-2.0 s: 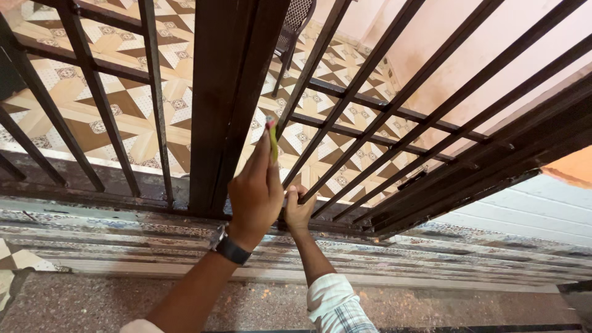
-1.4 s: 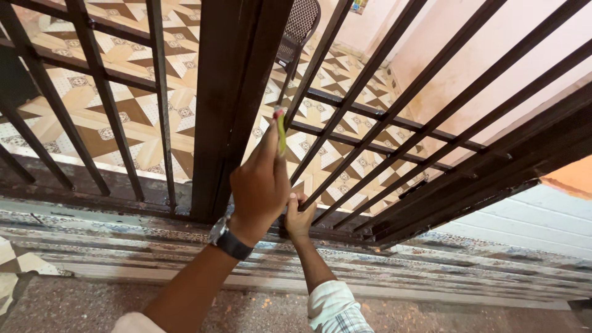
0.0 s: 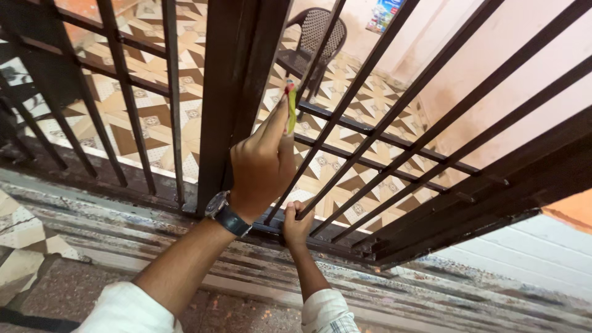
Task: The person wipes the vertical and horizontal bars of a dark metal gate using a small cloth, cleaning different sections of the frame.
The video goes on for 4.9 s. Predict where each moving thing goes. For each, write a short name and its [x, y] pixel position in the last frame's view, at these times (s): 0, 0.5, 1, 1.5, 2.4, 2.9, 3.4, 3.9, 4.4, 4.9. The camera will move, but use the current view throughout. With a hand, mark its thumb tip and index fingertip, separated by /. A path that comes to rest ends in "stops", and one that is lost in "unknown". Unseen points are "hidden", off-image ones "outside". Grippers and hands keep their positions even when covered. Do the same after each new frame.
small yellow-green, red and blue cloth: [291, 108] [351, 40] [314, 68] [312, 90] [281, 173] [279, 176] [283, 157] [302, 168] [282, 153] [266, 189]
left hand: [282, 125]/[283, 93] [334, 58]/[346, 15] [303, 107]/[317, 77] [294, 120]/[312, 94] [267, 205]/[271, 189] [262, 212]/[271, 199] [268, 181]/[286, 170] [286, 193]/[287, 184] [263, 180]/[252, 174] [251, 216]/[247, 212]
right hand: [290, 202]/[289, 214] [291, 203]/[290, 218] [288, 202]/[286, 219] [289, 201]/[287, 218] [220, 268]/[255, 225] [176, 260]/[181, 202] [291, 202]/[303, 190] [280, 176]/[290, 166] [282, 186]/[278, 185] [286, 179]/[275, 195]

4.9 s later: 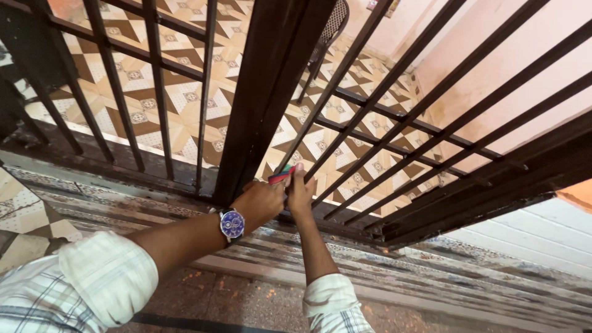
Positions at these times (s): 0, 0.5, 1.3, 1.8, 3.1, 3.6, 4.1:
small yellow-green, red and blue cloth: [282, 175] [271, 197] [220, 259] [258, 196] [261, 194] [258, 198] [250, 215]
left hand: [268, 202]/[264, 198] [265, 211]/[266, 198] [227, 252]/[229, 253] [256, 210]/[264, 191] [262, 222]/[264, 185] [254, 217]/[260, 198] [255, 215]/[251, 205]

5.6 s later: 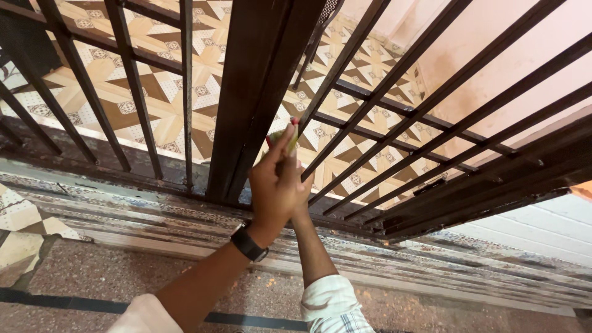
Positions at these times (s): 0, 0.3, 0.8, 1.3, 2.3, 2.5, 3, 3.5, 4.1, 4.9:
small yellow-green, red and blue cloth: [287, 137] [263, 179] [282, 132] [302, 96] [289, 127] [321, 81] [326, 79] [357, 55] [284, 167] [258, 212]
left hand: [292, 157]/[289, 131] [266, 190]/[263, 166] [291, 155]/[287, 125] [306, 128]/[306, 88] [293, 140]/[290, 107] [322, 104]/[325, 61] [318, 106]/[324, 59] [344, 82]/[353, 37] [280, 181]/[282, 158] [257, 223]/[257, 201]
right hand: [296, 165]/[288, 166] [295, 161]/[282, 182] [286, 165]/[275, 170] [277, 173]/[284, 161] [276, 166]/[278, 153] [272, 171]/[282, 154] [280, 172]/[289, 156] [284, 172]/[283, 163] [307, 161]/[292, 183] [307, 165]/[294, 189]

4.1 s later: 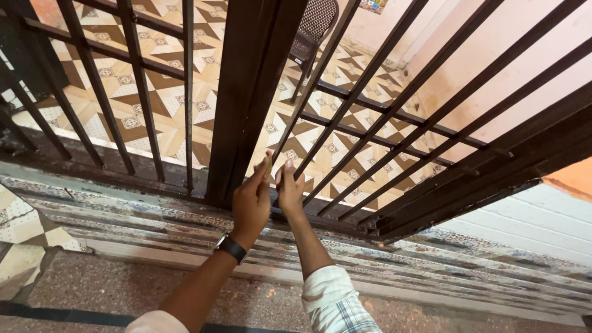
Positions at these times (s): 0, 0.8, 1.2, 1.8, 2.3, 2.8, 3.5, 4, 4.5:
small yellow-green, red and blue cloth: [268, 165] [248, 213] [244, 229] [238, 214] [228, 214] [230, 215] [235, 267] [261, 276] [358, 257]
left hand: [265, 178]/[266, 156] [247, 223]/[247, 202] [240, 231]/[241, 229] [211, 241]/[214, 235] [206, 254]/[211, 253] [205, 264]/[211, 266] [213, 279]/[216, 275] [260, 272]/[261, 268] [280, 281]/[279, 276]
right hand: [292, 161]/[280, 182] [292, 164]/[281, 188] [270, 221]/[280, 208] [245, 223]/[241, 205] [231, 222]/[232, 198] [231, 223]/[237, 206] [238, 266]/[235, 264] [268, 272]/[263, 272] [359, 255]/[360, 255]

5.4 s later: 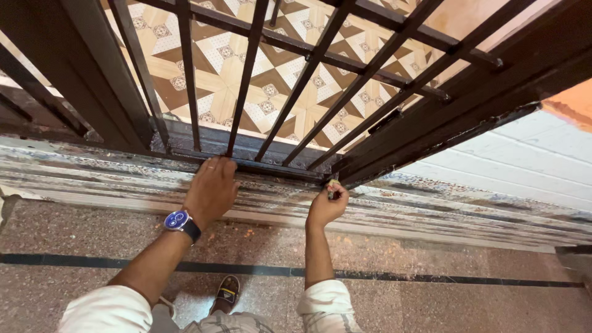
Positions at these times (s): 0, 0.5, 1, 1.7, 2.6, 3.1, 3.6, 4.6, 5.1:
small yellow-green, red and blue cloth: [333, 189] [343, 197] [344, 195] [329, 185] [323, 195] [313, 196] [302, 197] hidden hidden
left hand: [237, 183]/[231, 165] [228, 195]/[235, 156] [225, 202]/[236, 159] [227, 203]/[234, 155] [225, 203]/[231, 154] [272, 207]/[291, 173] [278, 197]/[285, 181] [280, 200]/[295, 173] [277, 195]/[290, 174]
right hand: [327, 185]/[331, 186] [343, 193]/[348, 195] [341, 197]/[346, 198] [331, 193]/[331, 172] [309, 196]/[306, 180] [308, 191]/[302, 173] [292, 203]/[285, 199] [294, 199]/[301, 177] [301, 187]/[298, 177]

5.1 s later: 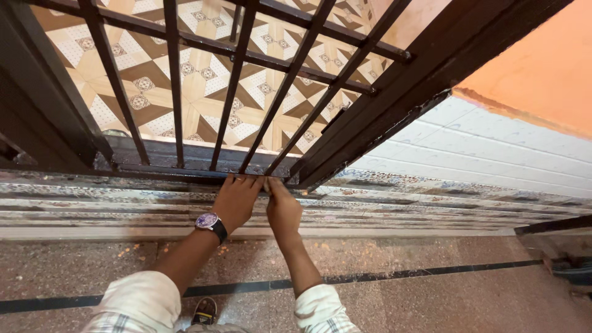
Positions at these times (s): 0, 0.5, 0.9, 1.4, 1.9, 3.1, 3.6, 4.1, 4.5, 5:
small yellow-green, red and blue cloth: hidden [257, 209] [261, 213] [229, 189] [242, 187] [256, 191] hidden hidden hidden hidden
left hand: [250, 197]/[262, 174] [266, 225]/[262, 194] [259, 216]/[259, 212] [230, 189]/[225, 180] [238, 196]/[238, 178] [252, 189]/[256, 174] [253, 189]/[255, 169] [257, 204]/[267, 169] [257, 208]/[264, 173] [260, 202]/[267, 170]
right hand: [273, 186]/[269, 177] [266, 211]/[260, 208] [268, 207]/[262, 206] [290, 212]/[279, 205] [293, 231]/[281, 222] [266, 183]/[256, 183] [291, 241]/[278, 228] [271, 179]/[294, 155] [289, 147]/[276, 164] [293, 143]/[280, 159]

